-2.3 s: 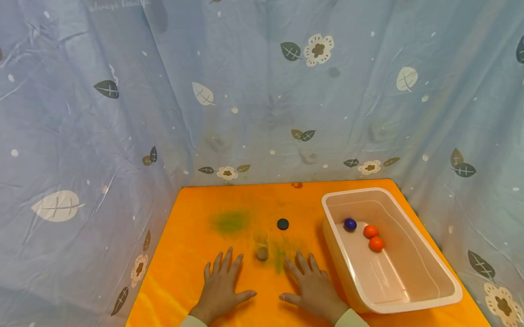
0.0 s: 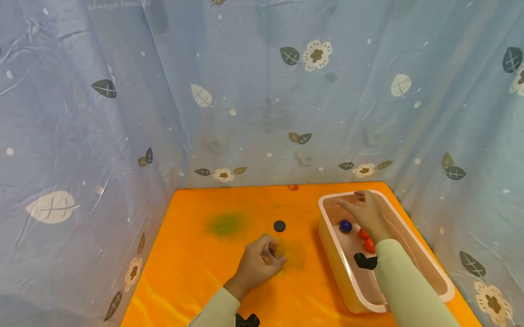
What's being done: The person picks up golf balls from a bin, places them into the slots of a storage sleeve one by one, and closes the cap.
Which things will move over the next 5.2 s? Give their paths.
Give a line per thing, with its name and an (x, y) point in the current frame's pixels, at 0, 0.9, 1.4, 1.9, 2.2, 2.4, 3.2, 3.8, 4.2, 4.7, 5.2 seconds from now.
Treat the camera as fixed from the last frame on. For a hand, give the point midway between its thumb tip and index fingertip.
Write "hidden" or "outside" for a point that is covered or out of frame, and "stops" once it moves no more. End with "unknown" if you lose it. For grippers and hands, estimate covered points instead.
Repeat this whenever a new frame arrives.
blue golf ball: (346, 226) (342, 224) (342, 223) (345, 210) (338, 200) (330, 199) (296, 225) (280, 250) (267, 262) hidden hidden
left hand: (284, 255) (280, 254) (280, 258) (280, 262) stops
right hand: (351, 197) (341, 229) (342, 230) (343, 210) (336, 200) (329, 199) (294, 227) (277, 253) (278, 253) (278, 250) (289, 227)

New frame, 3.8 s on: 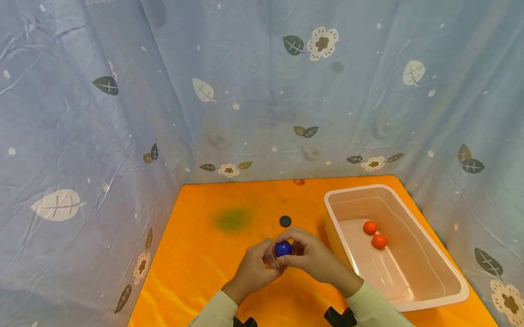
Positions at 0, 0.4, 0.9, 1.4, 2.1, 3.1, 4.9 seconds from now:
blue golf ball: (282, 250) (270, 261) hidden hidden hidden hidden hidden
right hand: (280, 253) (281, 253) (281, 249) (293, 226) (326, 196) (365, 194) unknown

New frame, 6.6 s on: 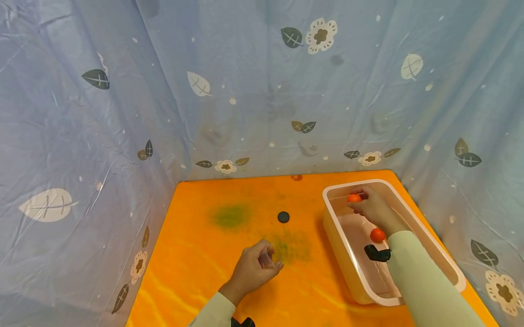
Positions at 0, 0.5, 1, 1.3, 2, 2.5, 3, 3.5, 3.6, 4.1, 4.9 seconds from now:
orange golf ball: (355, 199) (338, 201) (319, 210) (306, 219) (280, 248) (267, 261) stops
right hand: (352, 198) (337, 201) (318, 210) (304, 219) (280, 249) (279, 249) (286, 240) (303, 221) (308, 217) (337, 199) (364, 205)

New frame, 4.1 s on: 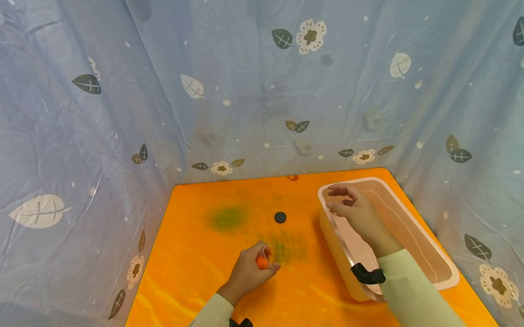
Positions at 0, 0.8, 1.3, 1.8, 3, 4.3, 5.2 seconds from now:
orange golf ball: (372, 232) (372, 232) (372, 232) hidden (353, 214) (351, 188) (306, 208)
right hand: (331, 197) (358, 203) (363, 219) (364, 224) (351, 221) (348, 186) (302, 209)

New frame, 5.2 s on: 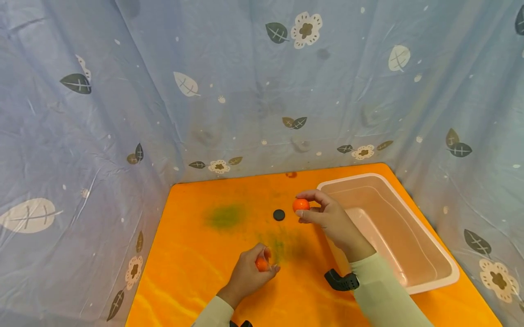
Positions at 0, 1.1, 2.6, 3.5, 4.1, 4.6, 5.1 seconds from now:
orange golf ball: (300, 206) (272, 254) (265, 262) (261, 262) (263, 263) stops
round black cap: (278, 214) (278, 214) (278, 214) (278, 215) (278, 218) (287, 224) (286, 222)
right hand: (299, 206) (272, 255) (283, 219) (277, 216) (276, 219) (283, 224) (284, 224)

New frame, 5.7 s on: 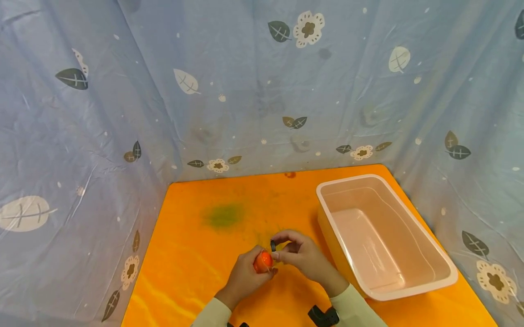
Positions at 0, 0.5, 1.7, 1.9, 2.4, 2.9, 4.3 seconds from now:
clear plastic storage sleeve: (262, 263) (262, 263) (262, 266) (261, 266) (261, 261) (265, 247) hidden
orange golf ball: (264, 260) (264, 261) (263, 263) (262, 263) (261, 259) (264, 248) hidden
round black cap: (273, 245) (271, 256) (271, 261) (271, 262) (269, 255) (266, 237) hidden
left hand: (275, 267) (275, 266) (276, 267) (274, 268) (276, 260) (280, 247) unknown
right hand: (275, 249) (269, 260) (269, 267) (267, 269) (266, 261) (293, 239) unknown

